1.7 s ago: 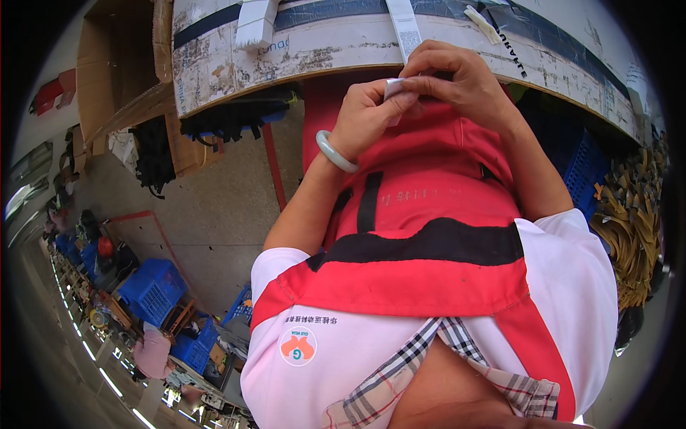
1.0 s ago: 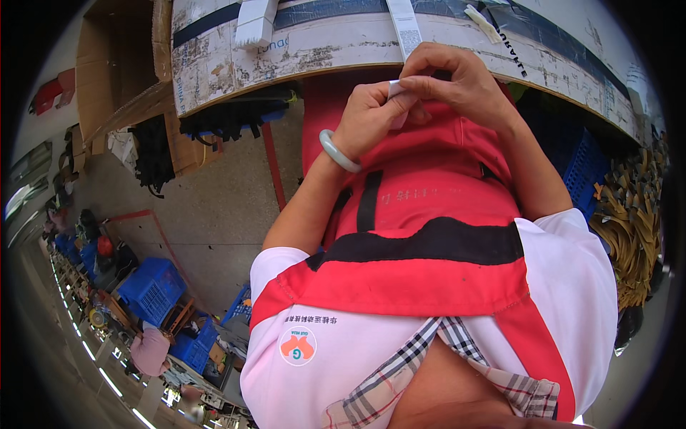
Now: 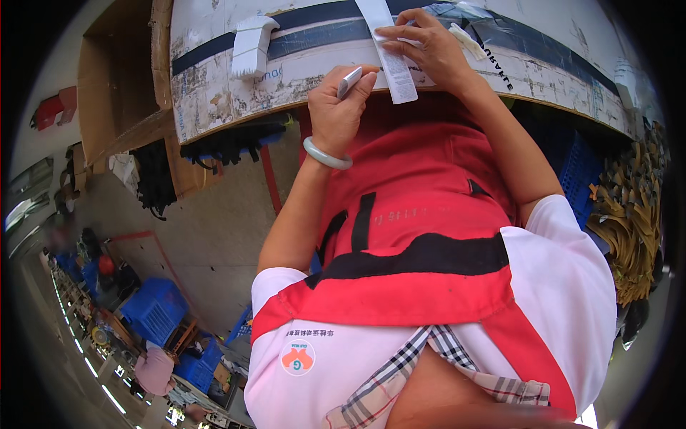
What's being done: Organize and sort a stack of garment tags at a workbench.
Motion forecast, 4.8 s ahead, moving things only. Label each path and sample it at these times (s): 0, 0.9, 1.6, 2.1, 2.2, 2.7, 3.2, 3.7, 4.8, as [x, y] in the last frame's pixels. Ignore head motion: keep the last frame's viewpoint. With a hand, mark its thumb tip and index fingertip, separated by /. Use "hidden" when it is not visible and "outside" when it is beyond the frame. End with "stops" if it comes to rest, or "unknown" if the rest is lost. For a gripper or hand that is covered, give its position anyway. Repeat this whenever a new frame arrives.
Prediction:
bundle of folded white garment tags: [349, 82] [355, 94] [352, 107] [363, 98] [357, 91] [351, 79] [350, 82] [349, 93] [380, 143]
left hand: [371, 77]/[373, 71] [376, 91]/[375, 81] [345, 77]/[381, 86] [370, 86]/[389, 90] [370, 83]/[382, 86] [373, 74]/[372, 71] [372, 79]/[370, 72] [362, 83]/[375, 89] [398, 144]/[402, 152]
right hand: [391, 48]/[379, 32] [388, 81]/[387, 78] [402, 135]/[401, 131] [390, 45]/[384, 29] [390, 46]/[385, 34] [386, 43]/[384, 37] [386, 68]/[383, 66] [388, 102]/[385, 104] [391, 141]/[391, 135]

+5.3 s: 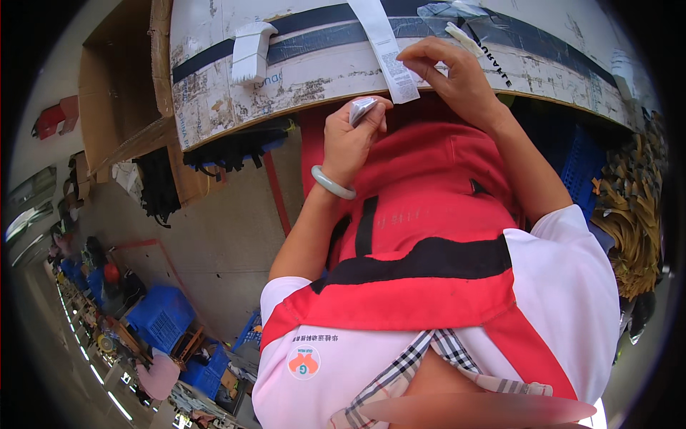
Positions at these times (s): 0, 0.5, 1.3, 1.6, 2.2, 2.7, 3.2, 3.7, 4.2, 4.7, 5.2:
bundle of folded white garment tags: [361, 109] [371, 29] [340, 50] [335, 51] [334, 52] [340, 65] [354, 82] [359, 86] [365, 106] [351, 80] [351, 87]
thread snips with cream wrapped handle: [464, 40] [464, 40] [480, 27] [472, 48] [471, 35] [470, 43] stops
left hand: [380, 103]/[389, 104] [367, 32]/[371, 31] [353, 48]/[361, 45] [351, 47]/[358, 45] [349, 47]/[356, 43] [357, 59]/[362, 54] [376, 78]/[374, 68] [379, 81]/[379, 73] [371, 79]/[393, 87] [373, 77]/[369, 64] [376, 85]/[372, 77]
right hand: [409, 65]/[404, 57] [409, 33]/[402, 25] [479, 30]/[477, 21] [478, 41]/[474, 34] [467, 41]/[477, 40] [396, 47]/[387, 37] [396, 71]/[392, 65] [394, 77]/[393, 71] [390, 56]/[385, 51] [391, 68]/[384, 60] [391, 78]/[385, 73]

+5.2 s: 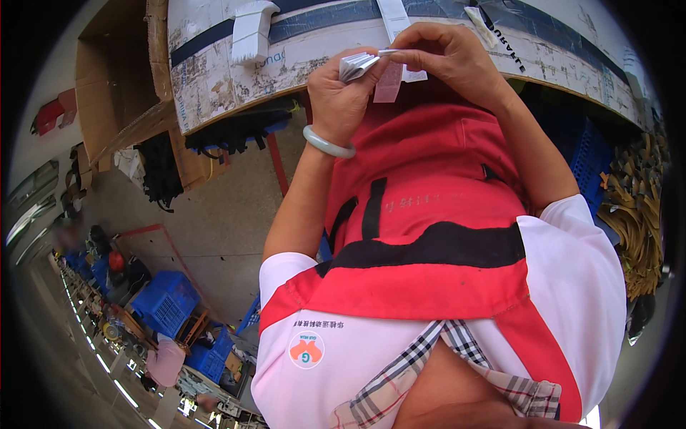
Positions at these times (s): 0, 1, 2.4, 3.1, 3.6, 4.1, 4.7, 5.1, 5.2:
bundle of folded white garment tags: [357, 66] [355, 59] [353, 61] [371, 57] [361, 60] [354, 66] [349, 70] [375, 112] [374, 119]
left hand: [384, 64]/[379, 56] [379, 54]/[379, 49] [375, 55]/[382, 53] [396, 58]/[392, 50] [376, 56]/[372, 50] [380, 60]/[376, 46] [373, 63]/[382, 70] [383, 98]/[399, 109] [389, 110]/[398, 116]
right hand: [399, 58]/[393, 52] [399, 37]/[391, 26] [400, 28]/[398, 19] [414, 8]/outside [407, 16]/[404, 11] [401, 50]/[393, 41] [397, 85]/[394, 89] [393, 93]/[390, 90] [396, 107]/[390, 97]

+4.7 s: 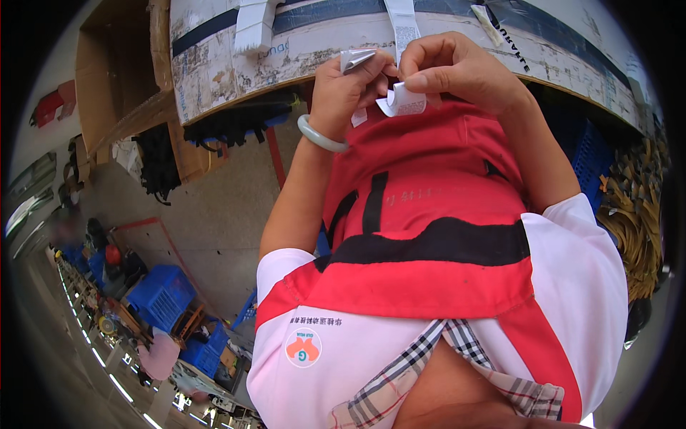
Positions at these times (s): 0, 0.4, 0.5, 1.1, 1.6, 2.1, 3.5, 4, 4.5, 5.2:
bundle of folded white garment tags: [356, 62] [381, 106] [379, 113] [391, 120] [392, 122] [402, 126] [387, 118] [368, 108] [352, 75] [353, 72]
left hand: [380, 57]/[388, 64] [389, 92]/[404, 104] [394, 104]/[403, 111] [406, 121]/[416, 114] [411, 122]/[415, 128] [421, 129]/[426, 141] [405, 112]/[419, 122] [388, 99]/[404, 108] [380, 65]/[379, 55] [385, 70]/[382, 59]
right hand: [405, 78]/[402, 82] [399, 87]/[396, 84] [402, 102]/[396, 91] [398, 148]/[383, 99] [404, 150]/[386, 100] [410, 118]/[414, 120] [483, 21]/[487, 15] [470, 15]/[473, 12] [403, 38]/[401, 31] [403, 64]/[398, 57]

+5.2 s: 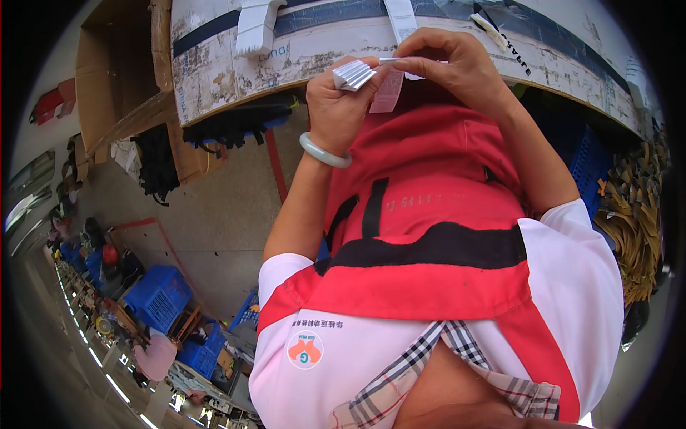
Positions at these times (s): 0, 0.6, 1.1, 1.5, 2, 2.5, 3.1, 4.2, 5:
bundle of folded white garment tags: [353, 75] [370, 87] [360, 64] [355, 70] [360, 77] [362, 66] stops
left hand: [384, 74]/[381, 62] [384, 70]/[402, 79] [385, 62]/[382, 49] [383, 66]/[379, 56] [373, 59]/[394, 76] [384, 63]/[393, 66] [384, 62]/[380, 52] [385, 63]/[392, 65] [383, 63]/[383, 57]
right hand: [402, 67]/[397, 60] [402, 34]/[394, 26] [402, 55]/[394, 44] [404, 62]/[402, 55] [397, 84]/[397, 84] [406, 23]/[403, 15] [402, 58]/[399, 50] [404, 23]/[402, 14] [401, 63]/[400, 63]

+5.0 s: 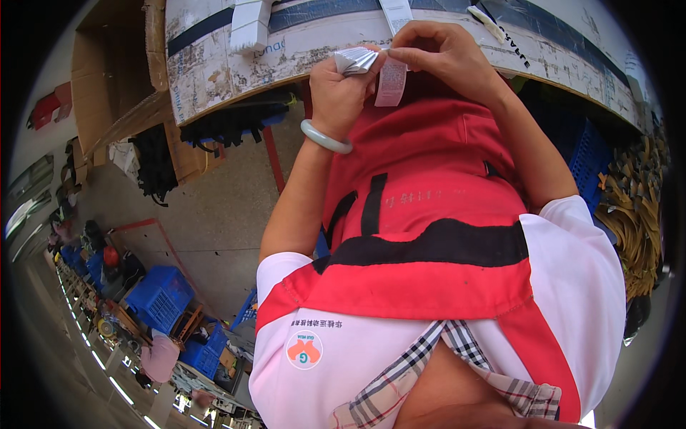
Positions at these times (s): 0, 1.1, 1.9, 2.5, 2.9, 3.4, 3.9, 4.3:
bundle of folded white garment tags: [355, 60] [350, 50] [353, 61] [377, 106] [390, 119] [385, 110] [361, 65] outside
left hand: [378, 58]/[378, 52] [376, 46]/[372, 37] [375, 54]/[386, 64] [397, 106]/[401, 111] [409, 120]/[409, 134] [407, 109]/[414, 122] [386, 62]/[392, 64] [372, 8]/[376, 7]
right hand: [396, 57]/[395, 58] [395, 43]/[387, 33] [401, 71]/[399, 73] [391, 123]/[373, 87] [398, 116]/[397, 107] [401, 77]/[398, 73] [403, 11]/[400, 3] [418, 4]/[415, 2]

